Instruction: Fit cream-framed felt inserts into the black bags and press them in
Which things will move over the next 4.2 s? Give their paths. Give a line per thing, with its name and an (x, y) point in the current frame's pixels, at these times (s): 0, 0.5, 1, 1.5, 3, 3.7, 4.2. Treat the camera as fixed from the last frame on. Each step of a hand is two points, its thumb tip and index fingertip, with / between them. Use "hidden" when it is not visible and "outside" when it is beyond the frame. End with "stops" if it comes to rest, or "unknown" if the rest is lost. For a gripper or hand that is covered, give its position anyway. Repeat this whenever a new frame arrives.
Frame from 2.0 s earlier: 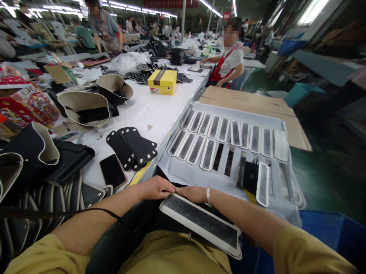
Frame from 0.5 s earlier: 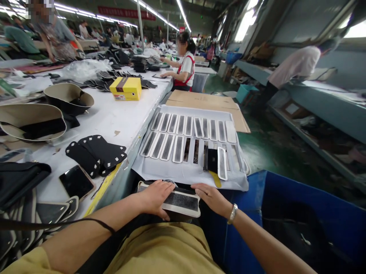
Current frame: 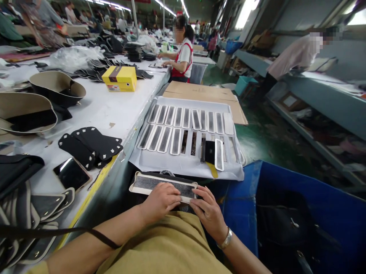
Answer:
left hand: (180, 203)/(182, 202) (179, 203)/(181, 204) (179, 198)/(181, 201) (178, 196)/(178, 200) (167, 202)/(171, 199) (134, 196)/(136, 190) (160, 194)/(158, 197)
right hand: (193, 204)/(190, 203) (193, 203)/(190, 204) (193, 201)/(190, 204) (192, 200)/(191, 205) (183, 215)/(175, 202) (178, 206)/(172, 201) (180, 211)/(174, 200)

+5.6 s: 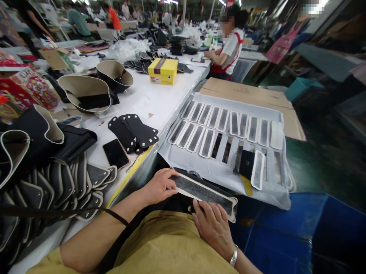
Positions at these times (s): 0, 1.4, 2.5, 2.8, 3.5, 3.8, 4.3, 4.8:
black bag with cream-framed felt base: (199, 196) (198, 195) (199, 195) (197, 194) (193, 191) (191, 192) (198, 194) (196, 192)
left hand: (176, 191)/(176, 193) (166, 184)/(166, 186) (167, 185)/(167, 176) (176, 194)/(184, 171) (183, 199)/(191, 177) (174, 196)/(187, 176) (178, 199)/(187, 175) (184, 201)/(192, 176)
right hand: (195, 213)/(193, 201) (179, 202)/(177, 192) (197, 213)/(191, 200) (205, 214)/(203, 201) (193, 202)/(201, 185) (197, 208)/(203, 185) (216, 221)/(216, 188) (201, 209)/(205, 183)

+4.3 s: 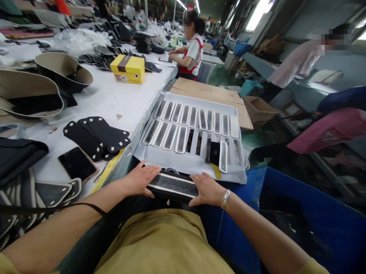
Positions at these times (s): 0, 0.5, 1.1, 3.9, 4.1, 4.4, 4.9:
left hand: (155, 196)/(162, 172) (161, 197)/(166, 171) (161, 194)/(165, 172) (171, 195)/(177, 175) (172, 196)/(177, 176) (171, 197)/(177, 177) (152, 198)/(146, 169)
right hand: (190, 207)/(189, 178) (176, 200)/(179, 176) (169, 195)/(173, 174) unknown

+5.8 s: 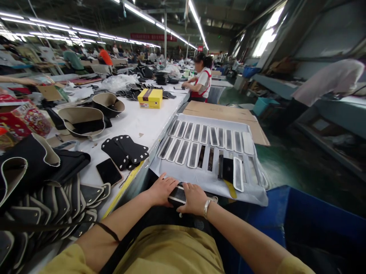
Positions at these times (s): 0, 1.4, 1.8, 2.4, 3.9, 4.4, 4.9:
black bag with cream-framed felt base: (181, 196) (183, 196) (185, 195) (188, 194) (183, 193) stops
yellow forked plastic tool: (230, 189) (230, 187) (225, 185) (218, 183) (190, 179) (178, 178) (172, 177)
left hand: (171, 207)/(178, 183) (189, 213)/(192, 187) unknown
right hand: (178, 209)/(182, 185) (232, 190)/(234, 190) unknown

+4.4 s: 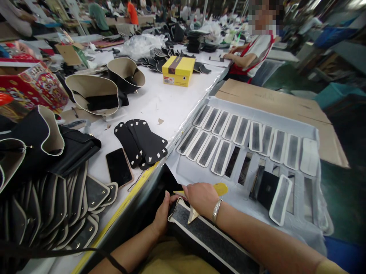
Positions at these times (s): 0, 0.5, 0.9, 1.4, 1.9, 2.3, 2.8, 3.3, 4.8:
black bag with cream-framed felt base: (209, 237) (211, 239) (210, 239) (209, 238) (206, 237) (206, 238) (204, 238) hidden (206, 231)
yellow forked plastic tool: (202, 198) (194, 194) (193, 194) (196, 197) (193, 194) (191, 192) (192, 193) (196, 196) (298, 272)
left hand: (168, 191)/(186, 200) (164, 190)/(185, 196) (163, 189)/(184, 196) (166, 186)/(185, 196) (167, 192)/(180, 199) (166, 195)/(179, 199) (167, 200)/(173, 202) unknown
right hand: (183, 189)/(189, 195) (176, 187)/(184, 192) (175, 188)/(183, 192) (177, 187)/(183, 192) (173, 190)/(181, 194) (172, 192)/(180, 195) (172, 193)/(179, 195) (177, 195)/(183, 197) (300, 221)/(297, 251)

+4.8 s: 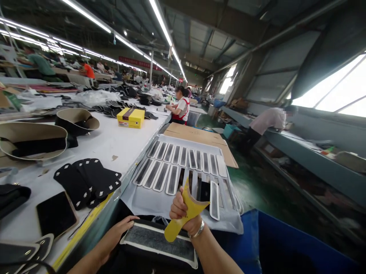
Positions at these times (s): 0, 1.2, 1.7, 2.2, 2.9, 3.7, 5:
black bag with cream-framed felt base: (159, 243) (157, 239) (159, 238) (156, 238) (152, 239) (152, 239) (155, 251)
yellow forked plastic tool: (185, 212) (155, 213) (141, 203) (128, 199) (182, 241) (225, 264) (208, 253)
left hand: (136, 219)/(140, 218) (133, 219)/(139, 214) (120, 210)/(135, 213) unknown
right hand: (183, 188)/(184, 203) (151, 193)/(145, 211) (140, 184)/(136, 200) (121, 183)/(119, 201) (164, 237)/(160, 242) (222, 247)/(218, 248) (203, 232)/(204, 247)

